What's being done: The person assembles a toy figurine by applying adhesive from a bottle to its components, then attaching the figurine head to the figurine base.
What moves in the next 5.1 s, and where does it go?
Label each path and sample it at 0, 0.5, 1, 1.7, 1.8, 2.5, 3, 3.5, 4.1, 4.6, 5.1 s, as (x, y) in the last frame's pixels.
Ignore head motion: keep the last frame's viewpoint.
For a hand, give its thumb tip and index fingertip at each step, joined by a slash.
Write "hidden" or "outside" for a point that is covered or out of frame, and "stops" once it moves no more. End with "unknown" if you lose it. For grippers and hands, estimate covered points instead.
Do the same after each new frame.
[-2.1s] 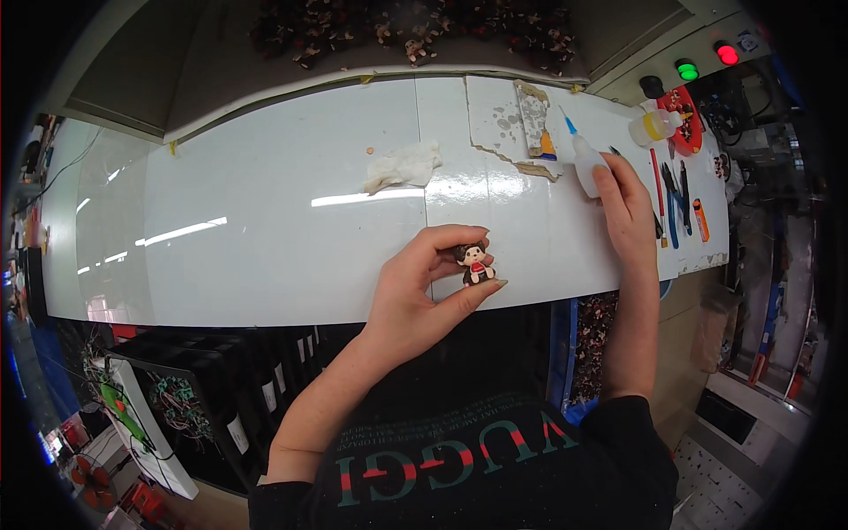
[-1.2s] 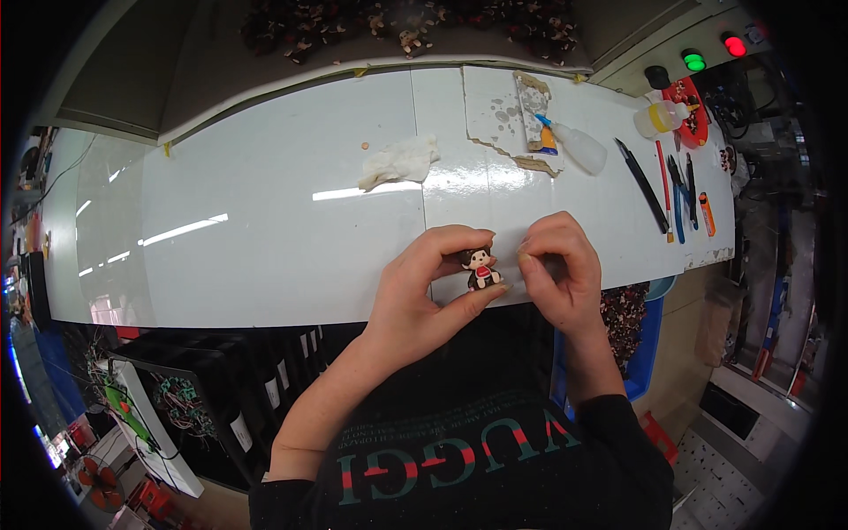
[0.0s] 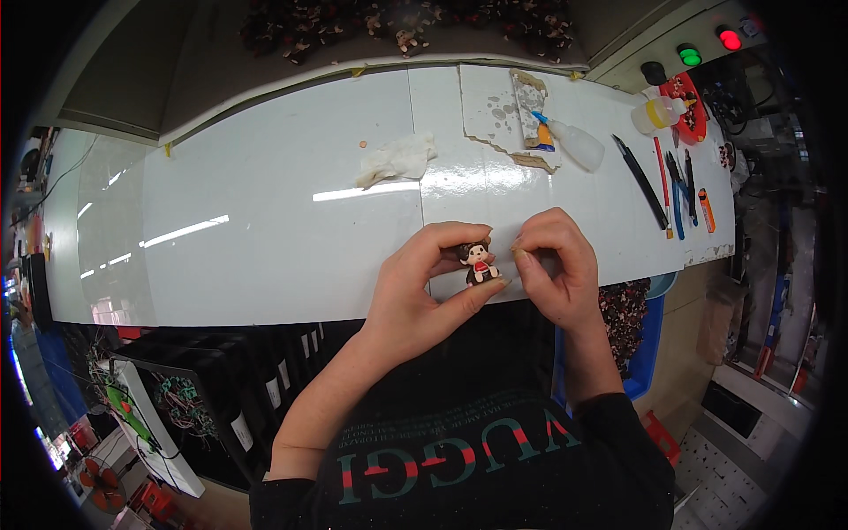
small brown monkey doll figurine: (478, 262) (476, 262) (475, 261) (484, 250) (488, 249) (502, 246) (509, 236) (496, 246) (491, 257) (484, 265) (484, 268)
left hand: (493, 286)/(482, 234) (492, 285)/(480, 233) (491, 283)/(478, 230) (502, 282)/(489, 216) (505, 281)/(491, 212) (515, 276)/(505, 211) (501, 267)/(503, 191) (470, 234)/(490, 207) (468, 244)/(485, 224) (464, 238)/(483, 234) (464, 245)/(482, 240)
right hand: (518, 256)/(520, 248) (515, 256)/(518, 248) (514, 257)/(518, 247) (526, 259)/(529, 247) (530, 260)/(533, 247) (540, 263)/(549, 244) (513, 269)/(525, 240) (500, 279)/(511, 251) (497, 282)/(510, 255) (496, 286)/(505, 262) (499, 282)/(504, 253)

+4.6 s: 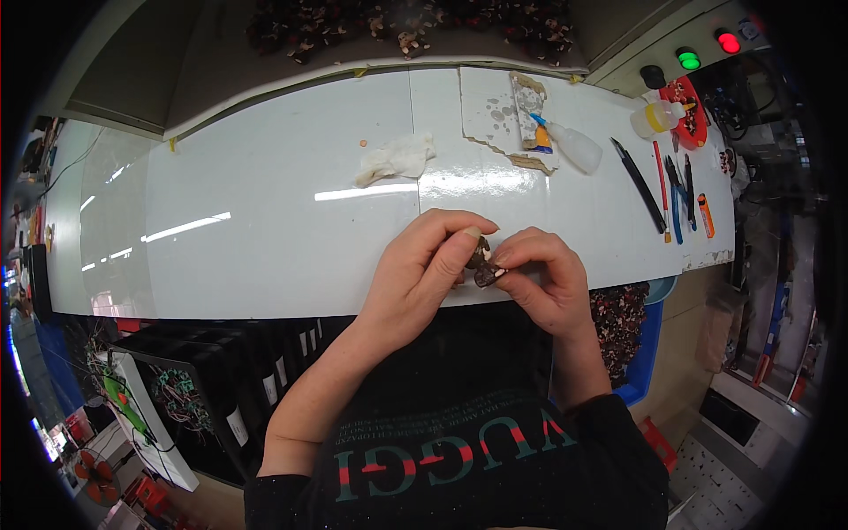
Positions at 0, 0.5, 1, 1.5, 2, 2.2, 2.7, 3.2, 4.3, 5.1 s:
small brown monkey doll figurine: (484, 262) (484, 265) (489, 265) (502, 249) (479, 253) (463, 254) (457, 255) (460, 260) (460, 266) (497, 245)
white glue bottle with blue nozzle: (576, 148) (576, 148) (576, 148) (576, 148) (576, 148) (579, 149) (594, 252) (566, 262) (574, 165) (587, 139)
left hand: (464, 234)/(483, 231) (464, 241)/(482, 237) (465, 236)/(488, 240) (516, 270)/(509, 212) (482, 275)/(497, 224) (464, 277)/(471, 228) (464, 277)/(473, 230) (468, 284)/(472, 239) (467, 287)/(473, 243) (499, 259)/(500, 218)
right hand: (495, 283)/(504, 259) (498, 279)/(503, 251) (509, 275)/(507, 248) (525, 258)/(518, 234) (619, 153)/(627, 132) (580, 161)/(592, 135) (565, 280)/(579, 233) (537, 292)/(553, 250) (572, 173)/(570, 161) (493, 268)/(516, 229)

